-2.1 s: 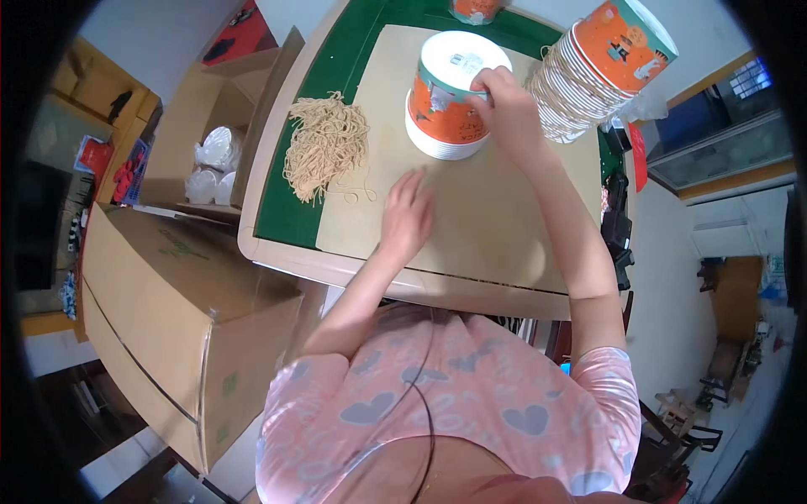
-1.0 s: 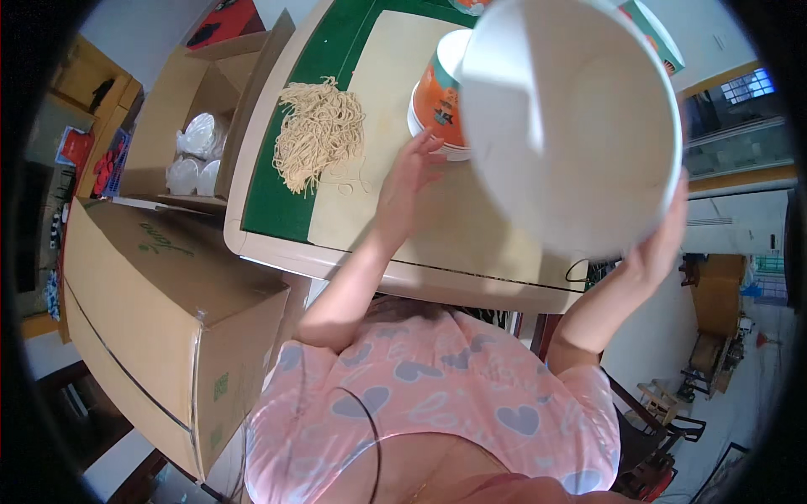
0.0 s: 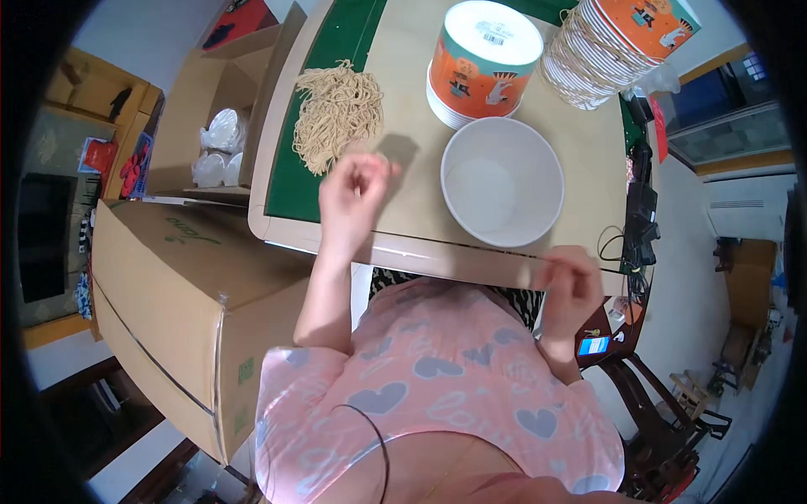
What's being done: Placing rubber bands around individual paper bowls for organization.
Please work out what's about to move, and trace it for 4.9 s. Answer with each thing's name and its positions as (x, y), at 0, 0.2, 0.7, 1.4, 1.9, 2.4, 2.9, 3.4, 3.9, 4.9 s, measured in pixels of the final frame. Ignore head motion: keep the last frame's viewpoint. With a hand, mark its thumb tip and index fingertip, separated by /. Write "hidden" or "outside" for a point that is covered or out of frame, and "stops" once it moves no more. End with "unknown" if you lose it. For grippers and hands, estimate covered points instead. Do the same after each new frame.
orange printed paper bowl with white inside: (502, 181) (502, 181) (502, 181) (502, 181) (493, 163) (487, 161) (487, 161) (487, 161) (487, 161) (480, 155)
thin tan string: (357, 176) (400, 222) (389, 201) (487, 274) (486, 264) (486, 251) (490, 251) (492, 249) (493, 254) (499, 218)
left hand: (383, 168)/(384, 170) (425, 271)/(426, 267) (442, 275)/(440, 268) (452, 237)/(467, 230) (493, 232)/(508, 221) (482, 243)/(472, 259) (483, 236)/(479, 253) (488, 251)/(488, 255) (486, 253)/(484, 265) (489, 206)/(505, 202)
right hand: (556, 262)/(551, 255) (475, 262)/(461, 255) (461, 277)/(458, 272) (529, 269)/(526, 264) (510, 251)/(504, 252) (495, 260)/(497, 255) (498, 260)/(501, 255) (501, 256)/(502, 252) (499, 265)/(503, 261) (505, 222)/(508, 221)

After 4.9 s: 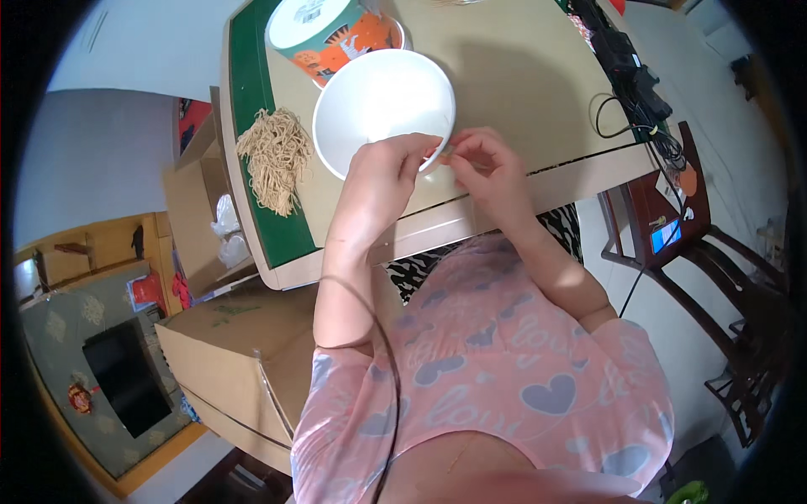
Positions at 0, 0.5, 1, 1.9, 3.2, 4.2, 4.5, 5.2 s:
orange printed paper bowl with white inside: (383, 113) (388, 115) (386, 132) (380, 139) (384, 129) (388, 129) (388, 128) (379, 143)
thin tan string: (441, 160) (449, 158) (482, 206) (446, 163) (411, 207) (419, 208) (419, 205) (455, 159)
left hand: (416, 155)/(434, 141) (426, 153)/(441, 140) (442, 156)/(439, 154) (435, 147)/(425, 116) (451, 132)/(460, 159) (455, 144)/(456, 146) (454, 141)/(453, 148) (452, 177)/(448, 167)
right hand: (451, 160)/(454, 156) (452, 157)/(456, 154) (470, 156)/(467, 142) (452, 152)/(439, 113) (478, 152)/(479, 145) (465, 159)/(463, 151) (453, 156)/(450, 149) (465, 146)/(475, 128)

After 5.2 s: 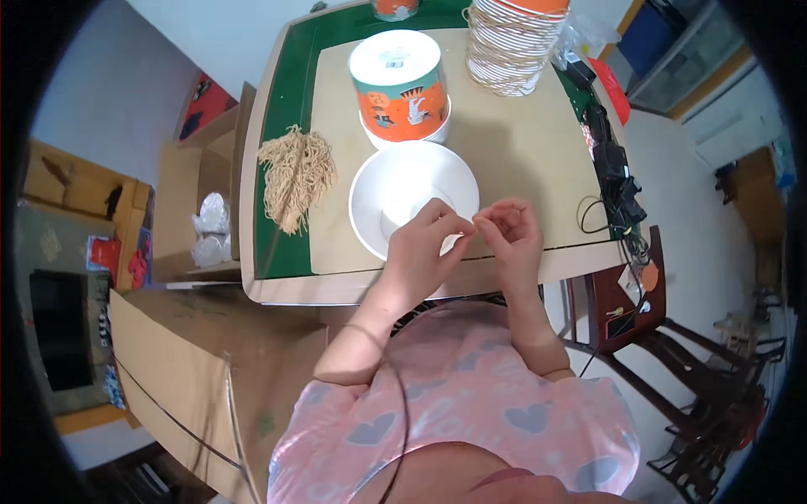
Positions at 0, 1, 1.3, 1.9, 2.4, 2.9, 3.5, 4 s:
thin tan string: (472, 227) (454, 232) (451, 233) (445, 231) (440, 226) (438, 226) (438, 225) (469, 222)
left hand: (467, 241)/(466, 232) (451, 235)/(452, 227) (457, 238)/(457, 229) (436, 230)/(434, 227) (431, 229)/(428, 226) (431, 229)/(428, 225) (421, 221)/(419, 220) (457, 226)/(454, 217)
right hand: (482, 218)/(493, 206) (469, 234)/(484, 199) (471, 232)/(488, 194) (457, 239)/(459, 218) (449, 234)/(451, 226) (447, 232)/(448, 222) (450, 235)/(452, 229) (462, 233)/(466, 228)

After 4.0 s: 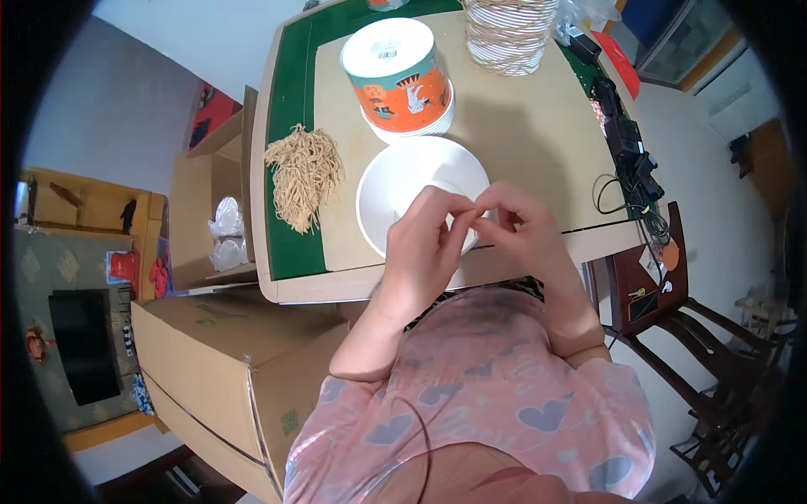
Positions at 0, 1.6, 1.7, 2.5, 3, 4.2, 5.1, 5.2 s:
orange printed paper bowl with white inside: (417, 186) (460, 155) (459, 156) (431, 157) (427, 151) (417, 163) stops
thin tan string: (479, 212) (480, 151) (480, 153) (431, 155) (436, 154) (414, 191) (408, 204) (410, 216)
left hand: (466, 216)/(462, 208) (467, 215)/(464, 203) (459, 217)/(458, 203) (419, 217)/(429, 201) (449, 208)/(450, 197) (445, 234)/(431, 189) (428, 246)/(426, 264) (451, 235)/(450, 265)
right hand: (473, 223)/(477, 217) (510, 202)/(497, 188) (509, 199)/(497, 184) (485, 171)/(474, 164) (491, 175)/(493, 166) (458, 248)/(448, 242) (485, 248)/(493, 232) (476, 257)/(479, 244)

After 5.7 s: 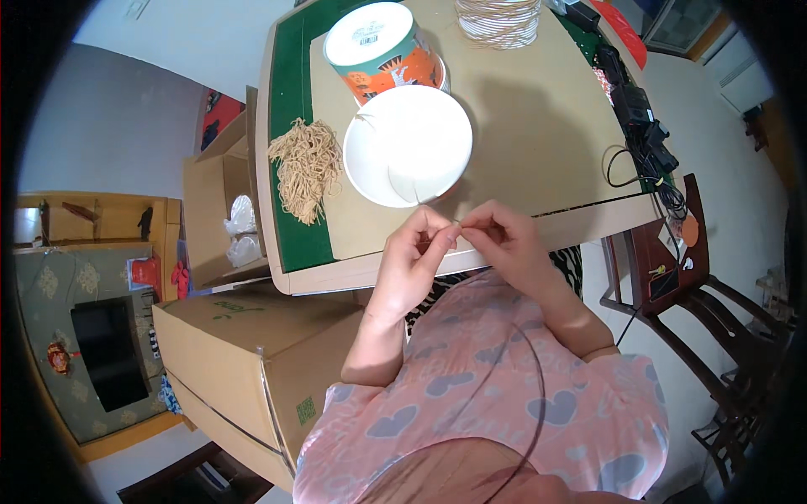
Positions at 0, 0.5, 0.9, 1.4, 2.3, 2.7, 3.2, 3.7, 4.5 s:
orange printed paper bowl with white inside: (407, 146) (407, 138) (404, 141) (402, 140) (394, 137) (410, 139) (398, 162) (406, 154) (411, 149)
thin tan string: (415, 193) (450, 195) (391, 146) (380, 148) (365, 144) (388, 153) (379, 181) (366, 162) (373, 165)
left hand: (452, 232)/(450, 236) (439, 175)/(446, 158) (439, 182)/(450, 169) (441, 173)/(440, 170) (448, 163)/(445, 157) (469, 216)/(457, 193) (454, 186)/(450, 184) (453, 181)/(459, 180) (457, 173)/(451, 171)
right hand: (467, 233)/(465, 227) (469, 193)/(472, 194) (460, 186)/(462, 187) (477, 167)/(480, 160) (458, 161)/(465, 153) (462, 162)/(467, 159) (472, 180)/(468, 174) (471, 149)/(469, 149) (469, 165)/(465, 161)

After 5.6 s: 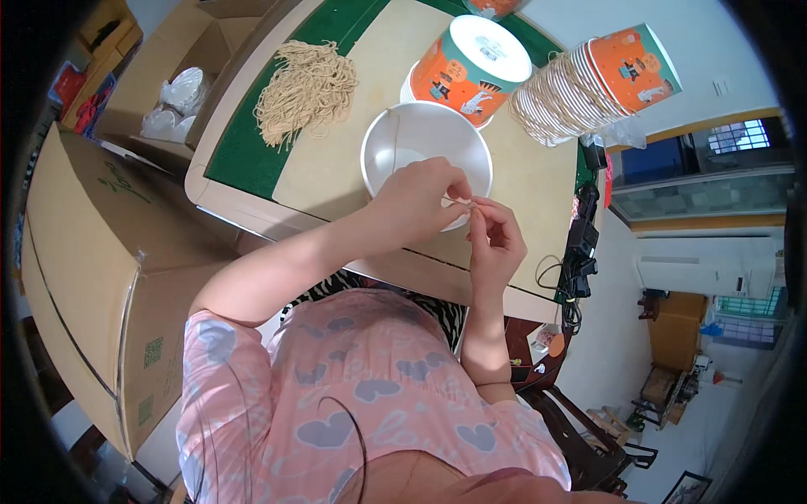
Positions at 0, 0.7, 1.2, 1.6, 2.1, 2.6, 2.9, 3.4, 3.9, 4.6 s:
orange printed paper bowl with white inside: (425, 151) (424, 158) (426, 154) (430, 159) (428, 165) (428, 165) (426, 163) (422, 155) (417, 153) (441, 196)
thin tan string: (396, 145) (396, 148) (394, 144) (399, 148) (395, 152) (398, 150) (396, 150) (394, 144) (404, 154) (499, 198)
left hand: (464, 211)/(459, 205) (462, 203)/(461, 199) (455, 196)/(449, 189) (456, 201)/(450, 196) (463, 198)/(458, 191) (463, 197)/(460, 193) (462, 194)/(458, 190) (478, 204)/(473, 198) (509, 211)/(504, 209) (401, 173)/(400, 170)
right hand: (473, 214)/(476, 206) (473, 208)/(476, 204) (462, 210)/(470, 204) (461, 207)/(464, 199) (463, 208)/(466, 194) (472, 210)/(474, 209) (472, 214)/(475, 209) (494, 212)/(501, 209) (484, 238)/(496, 229) (477, 182)/(470, 178)

